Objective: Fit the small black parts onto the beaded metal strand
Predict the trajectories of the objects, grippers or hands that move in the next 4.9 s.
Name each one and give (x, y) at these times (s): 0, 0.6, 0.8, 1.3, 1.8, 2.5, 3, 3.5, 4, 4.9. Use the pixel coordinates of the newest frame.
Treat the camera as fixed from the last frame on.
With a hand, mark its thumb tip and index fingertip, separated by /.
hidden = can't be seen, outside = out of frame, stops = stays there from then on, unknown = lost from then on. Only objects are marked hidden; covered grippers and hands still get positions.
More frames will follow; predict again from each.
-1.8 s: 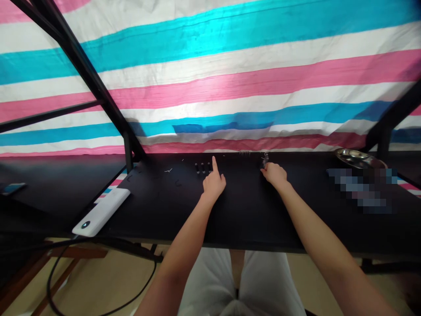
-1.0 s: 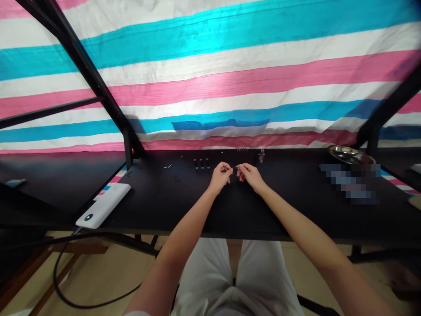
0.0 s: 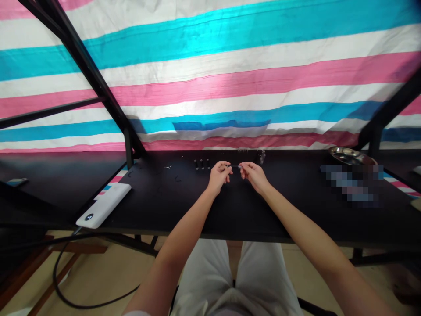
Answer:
small black part with clear tip: (234, 166) (234, 165) (234, 165) (222, 162) (233, 168) (235, 176) (238, 178) hidden hidden hidden
left hand: (232, 167)/(229, 165) (231, 165)/(228, 164) (231, 165)/(228, 164) (226, 161)/(223, 162) (233, 166)/(230, 168) (235, 175)/(233, 177) (236, 184)/(237, 178) (228, 196)/(230, 198) (220, 185)/(222, 175) (221, 165)/(221, 155)
right hand: (242, 164)/(241, 166) (241, 164)/(242, 165) (242, 164)/(242, 164) (248, 162)/(247, 161) (238, 171)/(236, 170) (234, 179)/(235, 181) (239, 182)/(238, 181) (251, 173)/(253, 177) (257, 164)/(258, 166) (256, 167)/(257, 167)

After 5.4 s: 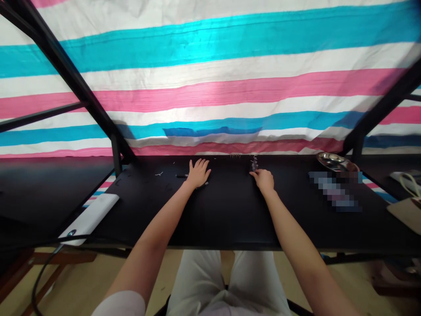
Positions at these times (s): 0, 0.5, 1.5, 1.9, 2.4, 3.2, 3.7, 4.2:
small black part with clear tip: (197, 179) (197, 179) (208, 182) (207, 179) (207, 179) (203, 180) (206, 184) (191, 183)
left hand: (210, 169)/(210, 161) (191, 171)/(199, 162) (209, 182)/(211, 178) (206, 179)/(208, 177) (203, 177)/(206, 181) (200, 172)/(201, 186) (207, 178)/(205, 182) (195, 172)/(193, 177)
right hand: (251, 172)/(254, 173) (241, 180)/(241, 178) (216, 177)/(215, 175) (218, 174)/(217, 173) (216, 175)/(215, 174) (214, 178)/(213, 176) (210, 185)/(209, 184) (212, 187)/(213, 186)

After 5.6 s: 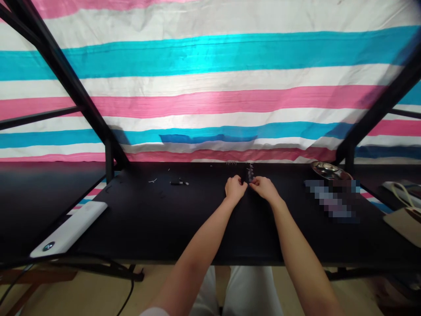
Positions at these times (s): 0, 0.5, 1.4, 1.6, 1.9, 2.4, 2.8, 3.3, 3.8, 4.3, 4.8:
small black part with clear tip: (184, 183) (184, 183) (184, 183) (184, 183) (183, 183) (210, 176) (220, 178) (216, 185) stops
left hand: (244, 183)/(242, 183) (245, 186)/(243, 186) (201, 186)/(203, 183) (180, 179)/(181, 173) (188, 186)/(184, 176) (211, 182)/(205, 169) (218, 189)/(206, 170) (217, 188)/(214, 184) (215, 187)/(213, 186) (212, 185)/(210, 196) (215, 186)/(215, 182)
right hand: (251, 184)/(252, 186) (250, 186)/(252, 186) (251, 193)/(256, 197) (251, 193)/(255, 197) (250, 193)/(256, 197) (231, 181)/(233, 184) (226, 182)/(226, 182) (224, 185)/(224, 185) stops

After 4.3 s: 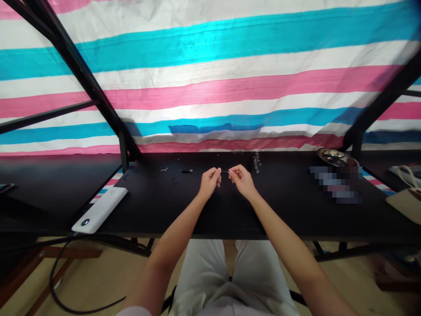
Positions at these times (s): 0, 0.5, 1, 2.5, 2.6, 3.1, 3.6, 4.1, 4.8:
small black part with clear tip: (223, 171) (224, 170) (223, 170) (221, 172) (217, 171) (212, 166) (228, 175) (251, 172) (251, 174)
left hand: (220, 170)/(219, 180) (223, 171)/(223, 167) (221, 169)/(221, 173) (225, 172)/(222, 174) (223, 170)/(220, 173) (217, 168)/(213, 165) (232, 178)/(231, 175) (251, 176)/(249, 173) (252, 178)/(250, 176)
right hand: (230, 172)/(231, 172) (231, 170)/(232, 170) (230, 171)/(231, 171) (225, 180)/(224, 179) (224, 181)/(223, 181) (226, 182)/(223, 179) (242, 181)/(241, 180) (259, 174)/(261, 174) (258, 175)/(259, 175)

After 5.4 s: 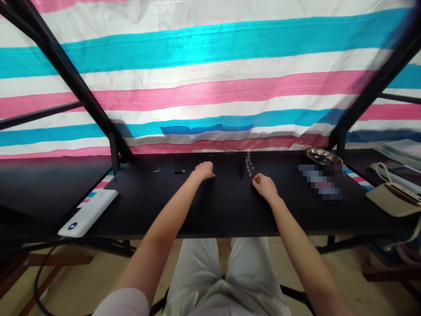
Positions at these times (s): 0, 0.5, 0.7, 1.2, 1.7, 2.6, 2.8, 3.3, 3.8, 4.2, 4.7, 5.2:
small black part with clear tip: (179, 172) (184, 170) (210, 168) (216, 172) (214, 173) (212, 176) (211, 173) (194, 172) (197, 168) (201, 169) (237, 176) (241, 177)
left hand: (214, 177)/(213, 173) (184, 172)/(185, 171) (207, 173)/(207, 171) (217, 173)/(215, 173) (213, 170)/(214, 173) (210, 168)/(209, 172) (214, 171)/(212, 171) (197, 164)/(194, 169) (203, 166)/(199, 167) (207, 170)/(205, 169) (241, 180)/(239, 178) (244, 182)/(240, 179)
right hand: (254, 181)/(253, 182) (231, 181)/(230, 182) (220, 170)/(220, 169) (222, 168)/(224, 173) (223, 171)/(222, 173) (216, 179)/(215, 178) (217, 178)/(216, 177) (216, 180)/(216, 180) (218, 177)/(216, 175) (236, 185)/(236, 186) (251, 179)/(254, 181) (249, 181)/(252, 180)

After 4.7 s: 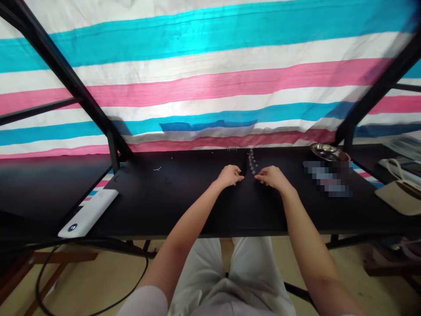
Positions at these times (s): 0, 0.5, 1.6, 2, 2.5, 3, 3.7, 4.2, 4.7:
left hand: (244, 178)/(242, 176) (248, 180)/(243, 177) (241, 173)/(244, 170) (243, 172)/(244, 168) (245, 173)/(247, 169) (248, 176)/(251, 170) (249, 176)/(248, 169) (249, 176)/(249, 171) (197, 156)/(196, 155)
right hand: (255, 177)/(258, 179) (252, 179)/(255, 177) (253, 178)/(255, 177) (249, 178)/(249, 179) (246, 179)/(247, 180) (252, 175)/(250, 169) (253, 175)/(248, 167) (249, 177)/(247, 166) (248, 177)/(245, 168)

